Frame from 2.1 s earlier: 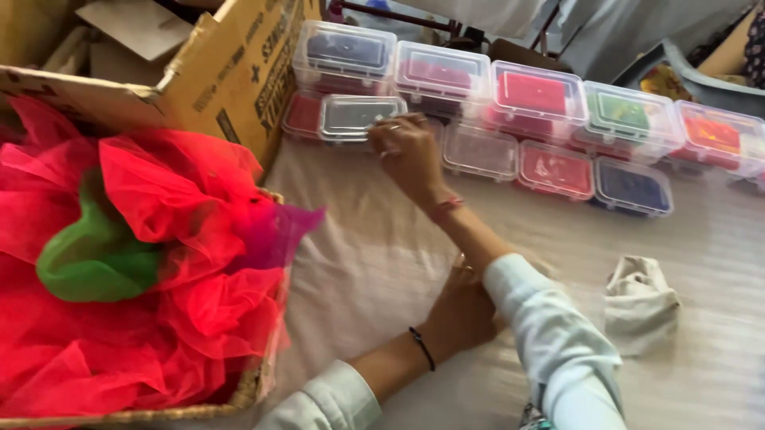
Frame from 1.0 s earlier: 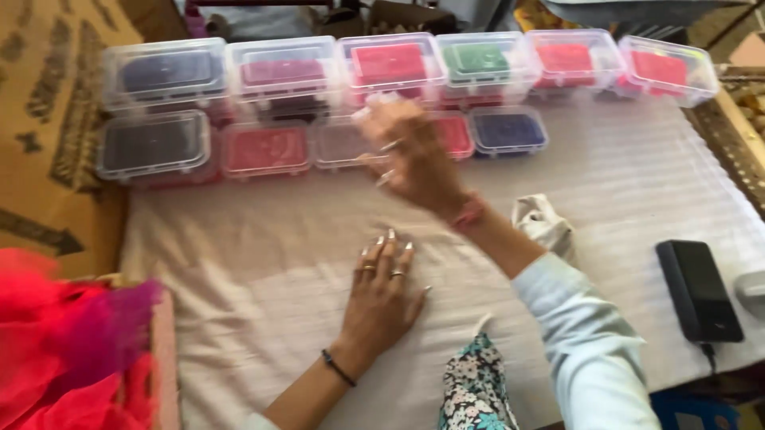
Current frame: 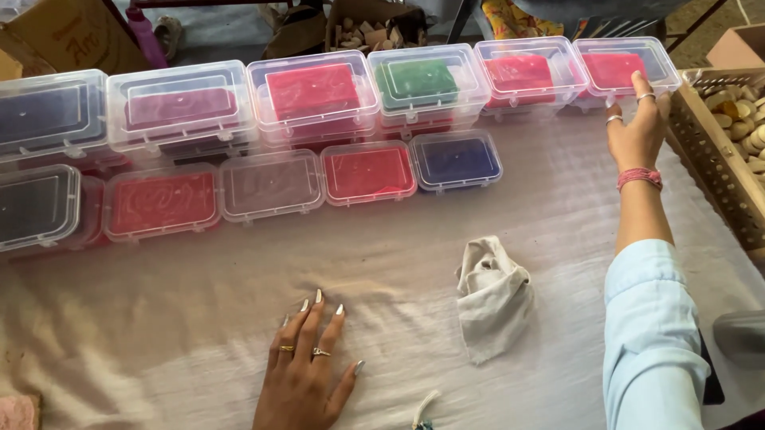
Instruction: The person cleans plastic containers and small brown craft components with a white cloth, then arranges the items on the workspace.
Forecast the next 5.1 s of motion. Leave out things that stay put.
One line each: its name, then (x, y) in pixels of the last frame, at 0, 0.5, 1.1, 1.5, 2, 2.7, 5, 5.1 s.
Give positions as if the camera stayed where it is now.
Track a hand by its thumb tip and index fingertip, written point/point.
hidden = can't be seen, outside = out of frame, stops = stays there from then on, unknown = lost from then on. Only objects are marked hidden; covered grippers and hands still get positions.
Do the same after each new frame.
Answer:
large clear container with red and orange contents: (624, 69) (619, 106) stops
left hand: (357, 364)/(337, 313) (357, 368)/(336, 315) (350, 387)/(331, 337) outside outside unknown
right hand: (611, 106)/(638, 73) (591, 138)/(654, 71) (476, 241)/(476, 194) (425, 307)/(430, 267) (431, 300)/(437, 262) (434, 291)/(435, 254) (450, 309)/(454, 281) (446, 312)/(451, 286)

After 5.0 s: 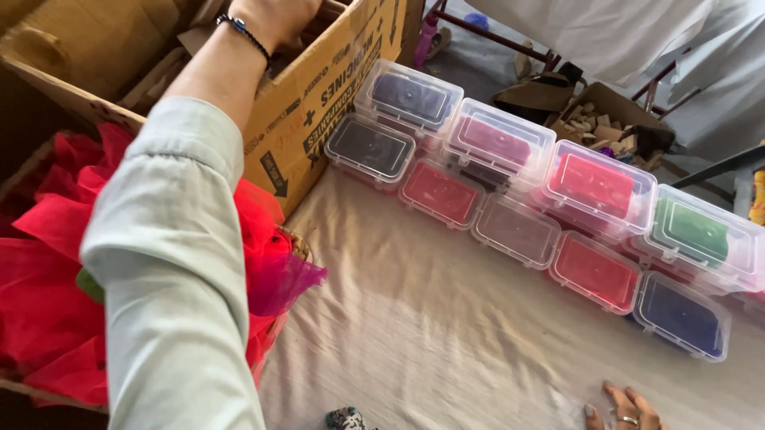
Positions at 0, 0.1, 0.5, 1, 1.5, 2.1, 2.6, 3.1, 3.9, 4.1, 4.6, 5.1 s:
white cloth: outside outside outside outside outside outside outside outside outside outside outside (583, 389)
stack of brown wooden boards: hidden hidden (324, 12) (395, 244) (335, 232) (327, 231) (347, 281) stops
brown wooden board with two slots: hidden hidden hidden hidden hidden hidden (425, 265) (561, 395) (545, 393) (547, 393) (549, 388) (521, 364)
right hand: (590, 407)/(610, 387) (588, 406)/(609, 389) (588, 410)/(609, 382) (584, 415)/(607, 382) (582, 418)/(605, 384) (578, 410)/(600, 380) (587, 415)/(623, 384) (690, 424)/(722, 426) outside outside (728, 428)/outside (553, 404)/(544, 367)

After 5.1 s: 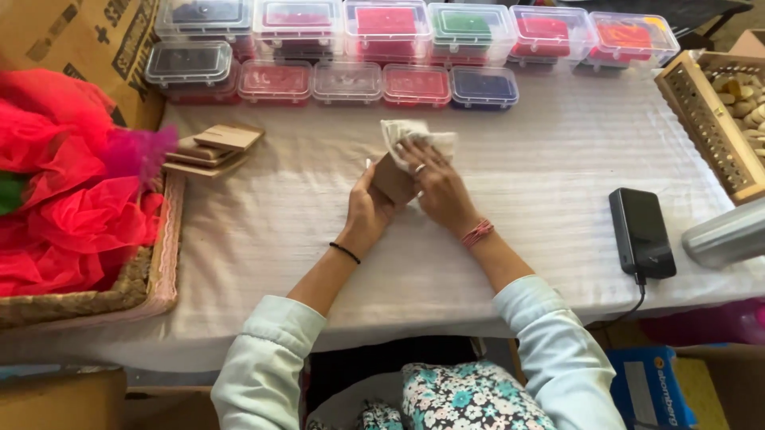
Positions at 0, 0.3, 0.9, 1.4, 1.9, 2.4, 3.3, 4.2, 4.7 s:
white cloth: (418, 141) (395, 152) (401, 165) (431, 145) (391, 159) (412, 142) (414, 155) (408, 157) (419, 157)
brown wooden board with two slots: (396, 176) (393, 163) (402, 166) (407, 177) (408, 161) (399, 181) (403, 180) (394, 178) (394, 177)
left hand: (363, 163)/(392, 158) (346, 160)/(388, 155) (364, 160)/(398, 160) (359, 153)/(403, 147) (363, 161)/(394, 156) (370, 161)/(400, 153) (373, 166)/(398, 159) (369, 164)/(391, 153) (367, 163)/(390, 153)
right hand: (418, 178)/(394, 147) (402, 198)/(374, 171) (417, 181)/(404, 156) (457, 156)/(448, 138) (398, 196)/(379, 170) (410, 182)/(400, 167) (409, 186)/(395, 163) (408, 188)/(390, 166) (412, 181)/(403, 157)

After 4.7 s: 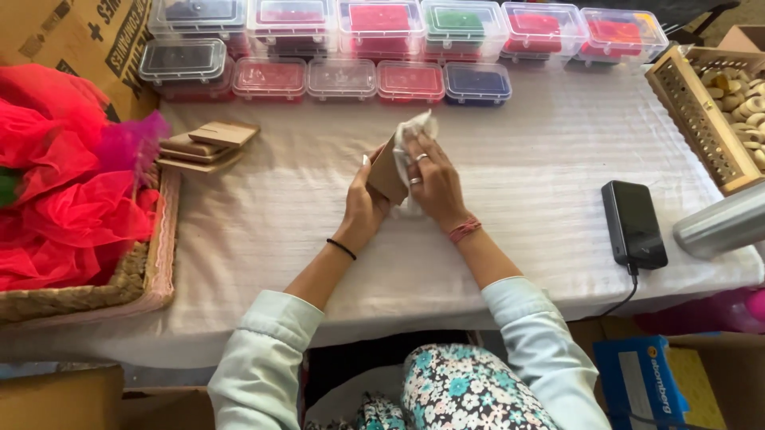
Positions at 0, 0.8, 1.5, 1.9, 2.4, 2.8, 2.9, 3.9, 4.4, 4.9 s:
white cloth: (412, 149) (391, 145) (394, 158) (385, 162) (390, 149) (432, 163) (443, 155) (390, 190) (386, 190) (388, 180)
brown wooden board with two slots: (388, 171) (380, 171) (388, 154) (391, 150) (399, 154) (401, 173) (411, 166) (376, 173) stops
left hand: (361, 157)/(384, 147) (355, 158)/(379, 149) (354, 159)/(378, 143) (354, 159)/(377, 144) (361, 159)/(387, 153) (376, 158)/(399, 153) (383, 160)/(381, 154) (364, 163)/(406, 165) (352, 161)/(402, 164) (357, 164)/(391, 151)
right hand: (406, 175)/(397, 150) (389, 182)/(378, 167) (399, 187)/(390, 167) (389, 194)/(377, 171) (386, 192)/(377, 170) (429, 159)/(427, 157) (441, 152)/(438, 150) (402, 180)/(399, 167) (394, 192)/(388, 173) (393, 201)/(386, 170)

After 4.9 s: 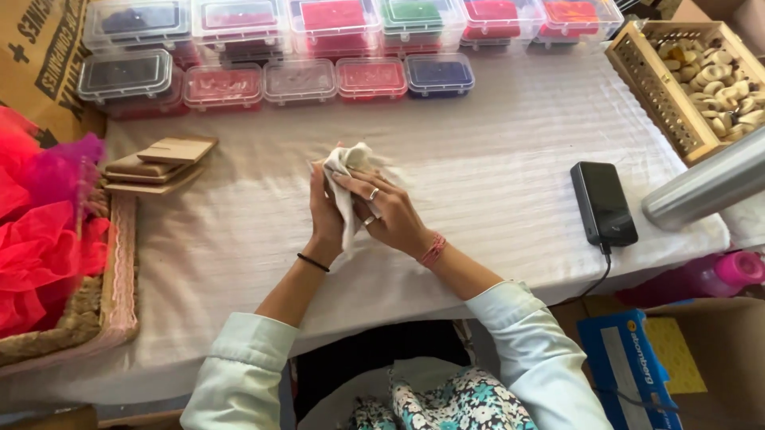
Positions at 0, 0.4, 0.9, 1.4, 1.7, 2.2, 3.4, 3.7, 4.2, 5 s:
white cloth: (348, 180) (362, 162) (348, 175) (405, 138) (380, 157) (359, 170) (378, 147) (385, 136) (433, 131) (344, 184)
brown wooden board with two slots: (342, 174) (334, 177) (334, 179) (344, 174) (345, 174) (333, 177) (340, 169) (337, 170) (323, 166) (325, 164)
left hand: (315, 165)/(350, 149) (305, 161)/(353, 149) (308, 159)/(355, 153) (299, 160)/(347, 137) (306, 161)/(347, 138) (311, 162)/(353, 145) (297, 156)/(348, 134) (291, 156)/(338, 132) (274, 158)/(318, 131) (287, 158)/(342, 137)
right hand: (356, 201)/(344, 170) (364, 193)/(350, 161) (360, 186)/(361, 172) (424, 130)/(435, 128) (378, 167)/(390, 147) (355, 196)/(340, 177) (398, 151)/(397, 132) (431, 133)/(428, 125) (479, 116)/(457, 105) (358, 208)/(337, 203)

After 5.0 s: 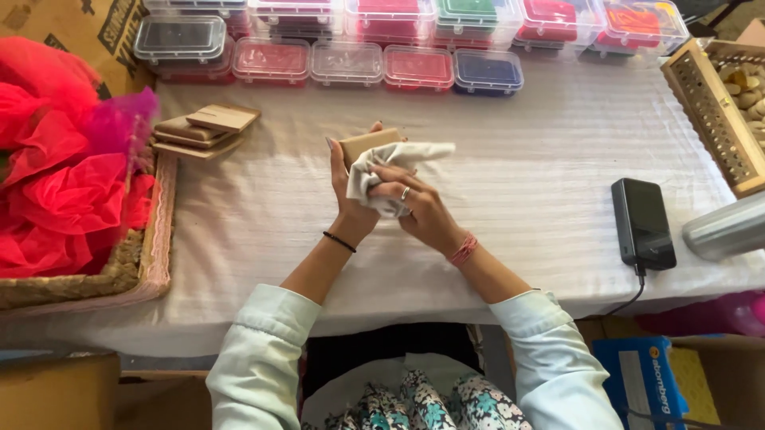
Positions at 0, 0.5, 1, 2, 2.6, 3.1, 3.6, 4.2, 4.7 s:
white cloth: (385, 172) (396, 165) (392, 172) (393, 159) (394, 169) (408, 168) (442, 150) (422, 157) (424, 151)
brown wooden board with two slots: (367, 150) (376, 151) (381, 157) (372, 154) (380, 162) (386, 168) (399, 181) (395, 185) (400, 174)
left hand: (332, 141)/(386, 125) (345, 144)/(394, 131) (341, 144)/(396, 135) (347, 146)/(384, 126) (371, 156)/(403, 142) (362, 150)/(398, 141) (377, 159)/(417, 158) (375, 155)/(417, 154) (369, 149)/(413, 142)
right hand: (394, 198)/(376, 190) (386, 202)/(384, 179) (387, 193)/(385, 181) (400, 181)/(403, 153) (394, 189)/(390, 177) (418, 169)/(416, 146) (421, 178)/(408, 147) (407, 187)/(394, 160) (437, 164)/(425, 136)

